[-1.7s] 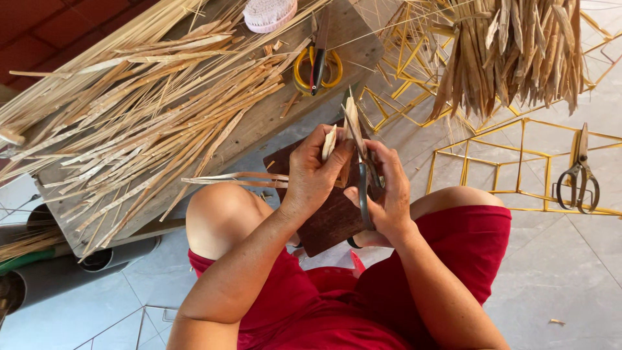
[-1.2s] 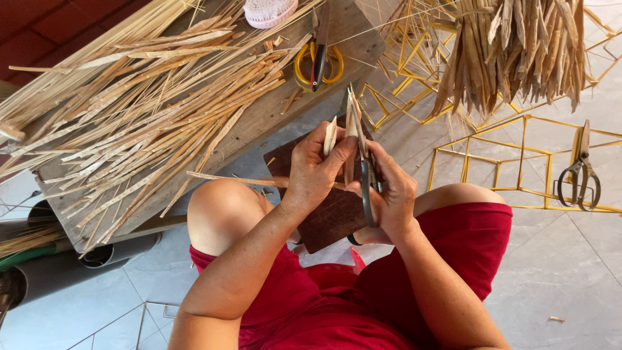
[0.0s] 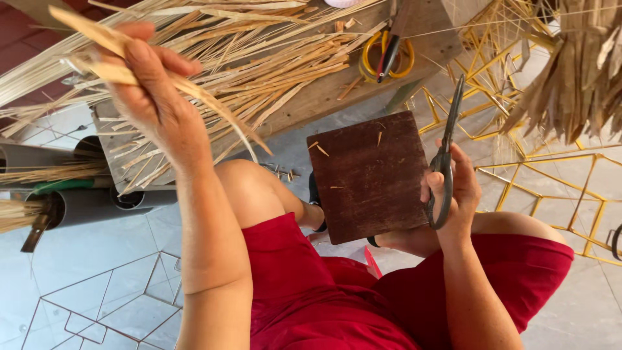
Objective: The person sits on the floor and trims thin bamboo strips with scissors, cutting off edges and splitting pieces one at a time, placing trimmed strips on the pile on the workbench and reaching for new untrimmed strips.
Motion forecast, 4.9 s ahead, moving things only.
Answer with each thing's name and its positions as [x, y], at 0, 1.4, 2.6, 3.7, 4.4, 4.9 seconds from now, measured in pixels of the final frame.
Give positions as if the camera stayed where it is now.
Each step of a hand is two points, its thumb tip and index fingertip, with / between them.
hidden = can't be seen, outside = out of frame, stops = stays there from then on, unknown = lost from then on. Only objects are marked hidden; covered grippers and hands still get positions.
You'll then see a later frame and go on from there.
large black metal scissors: [444, 156] [423, 158] [430, 163] [424, 168] [427, 169] [447, 155]
bunch of thin bamboo strips: [160, 78] [330, 105] [355, 127] [395, 141] [396, 141] [359, 126]
left hand: [154, 42]/[169, 33] [360, 96]/[368, 76] [397, 119]/[409, 93] [423, 139]/[417, 144] [425, 139]/[424, 143] [375, 110]/[382, 113]
right hand: [430, 174]/[441, 144] [408, 177]/[423, 139] [410, 184]/[430, 141] [398, 183]/[430, 143] [405, 184]/[427, 146] [433, 172]/[438, 145]

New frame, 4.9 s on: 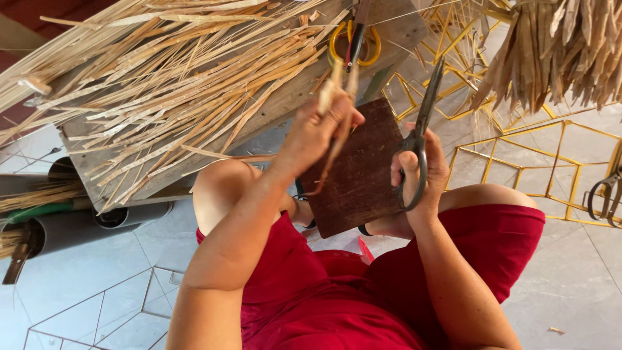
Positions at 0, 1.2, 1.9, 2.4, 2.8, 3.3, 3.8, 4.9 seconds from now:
large black metal scissors: [418, 136] [438, 115] [435, 130] [444, 125] [440, 126] [449, 126] [395, 155] [391, 156]
bunch of thin bamboo strips: [330, 117] [333, 121] [372, 143] [377, 145] [381, 149] [380, 152] [356, 137] [356, 136]
left hand: [344, 100]/[353, 102] [351, 132]/[347, 128] [391, 152]/[392, 147] [398, 147]/[398, 142] [400, 152]/[395, 146] [405, 158]/[404, 152] [384, 121]/[380, 121] [381, 121]/[378, 131]
right hand: [406, 154]/[409, 127] [409, 138]/[441, 102] [409, 141]/[437, 108] [408, 148]/[437, 113] [406, 145]/[432, 114] [412, 143]/[439, 115] [371, 169]/[392, 131] [366, 169]/[387, 136]

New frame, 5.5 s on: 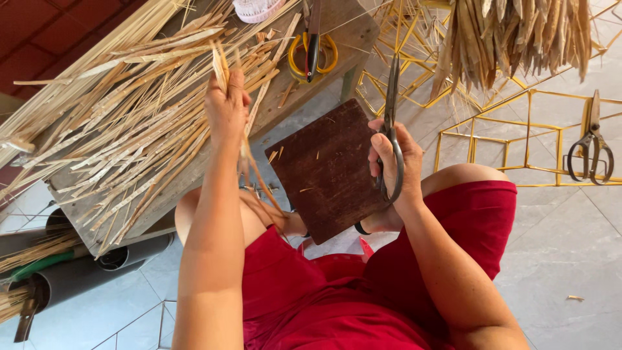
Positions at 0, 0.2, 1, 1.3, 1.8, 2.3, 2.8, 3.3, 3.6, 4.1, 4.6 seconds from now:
large black metal scissors: [390, 131] [384, 133] [377, 134] [372, 133] [387, 119] [527, 98] [341, 151] [345, 159] [362, 154] stops
bunch of thin bamboo strips: [231, 107] [244, 119] [218, 133] [253, 163] [320, 174] [298, 150] [300, 137] [312, 147] [311, 144] [328, 153] [332, 154]
left hand: [242, 74]/[241, 81] [261, 99]/[244, 95] [216, 81]/[230, 82] [267, 127]/[267, 124] [350, 173]/[347, 167] [317, 154]/[321, 146] [314, 122]/[318, 106] [325, 123]/[326, 111] [330, 121]/[330, 114] [348, 130]/[344, 124] [350, 131]/[346, 131]
right hand: [374, 136]/[372, 127] [370, 135]/[368, 128] [361, 137]/[360, 130] [356, 140]/[359, 124] [367, 127]/[380, 107] [483, 103]/[511, 86] [332, 165]/[343, 131] [335, 188]/[334, 158] [344, 176]/[350, 140] [343, 170]/[361, 130] [345, 172]/[358, 136]

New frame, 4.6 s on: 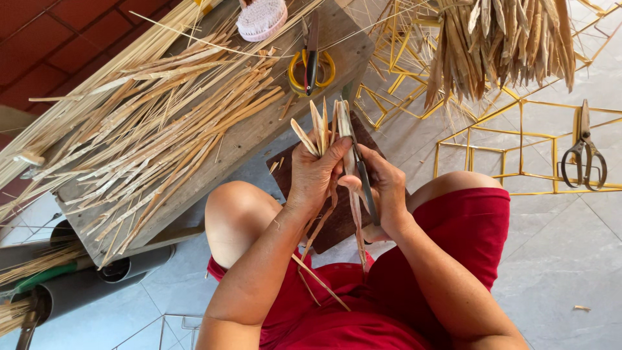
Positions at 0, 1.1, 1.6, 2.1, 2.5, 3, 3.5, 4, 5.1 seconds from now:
large black metal scissors: [360, 165] [363, 159] [360, 163] [360, 164] [382, 153] [374, 152] [371, 150] [368, 146] [392, 132]
bunch of thin bamboo strips: [328, 163] [324, 160] [326, 161] [326, 161] [229, 135] [249, 133] [247, 128] [207, 99] [326, 135]
left hand: [345, 141]/[342, 141] [339, 137]/[338, 136] [345, 142]/[340, 140] [345, 144]/[338, 144] [221, 99]/[231, 99] [267, 114]/[258, 102] [262, 101]/[255, 96] [223, 74]/[208, 76] [346, 138]/[331, 119]
right hand: [342, 181]/[354, 146] [349, 170]/[348, 150] [346, 175]/[347, 154] [347, 176]/[349, 160] [368, 159]/[363, 148] [360, 160]/[357, 151] [358, 156]/[355, 148] [355, 153]/[352, 145] [365, 155]/[372, 127]

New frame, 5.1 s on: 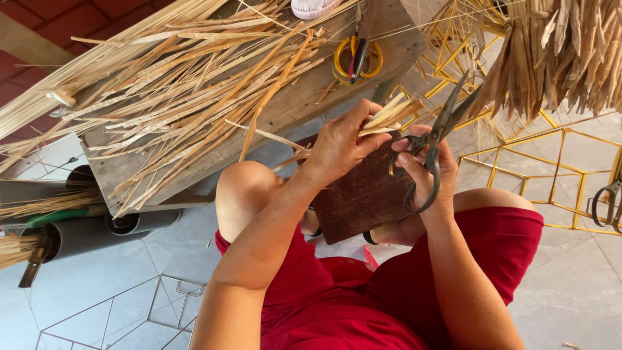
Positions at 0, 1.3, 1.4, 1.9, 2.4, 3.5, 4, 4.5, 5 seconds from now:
large black metal scissors: [434, 138] [394, 162] [393, 162] [391, 158] [398, 145] [384, 155] [385, 157] [385, 156] [400, 148]
bunch of thin bamboo strips: [367, 128] [355, 143] [355, 143] [356, 144] [351, 140] [344, 137] [343, 138] [346, 139] [308, 112]
left hand: [387, 135]/[375, 114] [382, 132]/[380, 134] [382, 132]/[380, 135] [382, 134]/[380, 134] [376, 128]/[382, 127] [373, 130]/[368, 128] [370, 129]/[369, 129] [374, 132]/[373, 132] [321, 79]/[328, 86]
right hand: [400, 156]/[414, 129] [372, 167]/[387, 136] [373, 168]/[385, 137] [376, 165]/[377, 145] [375, 161]/[384, 137] [366, 163]/[373, 140] [372, 163]/[374, 143] [370, 164]/[372, 147] [388, 154]/[382, 144]

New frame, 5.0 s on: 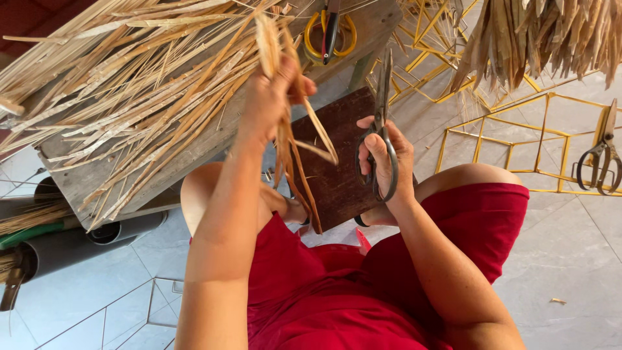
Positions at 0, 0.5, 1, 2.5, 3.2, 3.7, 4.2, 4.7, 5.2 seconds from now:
large black metal scissors: [380, 128] [377, 128] [410, 104] [361, 145] [366, 142] [380, 139] [393, 121] [380, 138] [367, 140]
bunch of thin bamboo strips: [280, 97] [266, 91] [327, 128] [327, 132] [330, 131] [331, 133] [335, 134] [327, 130] [329, 131]
left hand: [289, 60]/[299, 67] [280, 72]/[266, 69] [342, 120]/[326, 116] [350, 113]/[349, 115] [356, 113]/[356, 118] [356, 116]/[357, 121] [359, 118]/[367, 120] [352, 114]/[355, 114] [355, 115]/[354, 114]
right hand: [368, 136]/[362, 125] [364, 132]/[359, 124] [379, 124]/[398, 96] [338, 151]/[361, 117] [347, 149]/[354, 124] [356, 146]/[362, 128] [362, 140]/[373, 115] [360, 143]/[362, 122] [352, 148]/[355, 129]

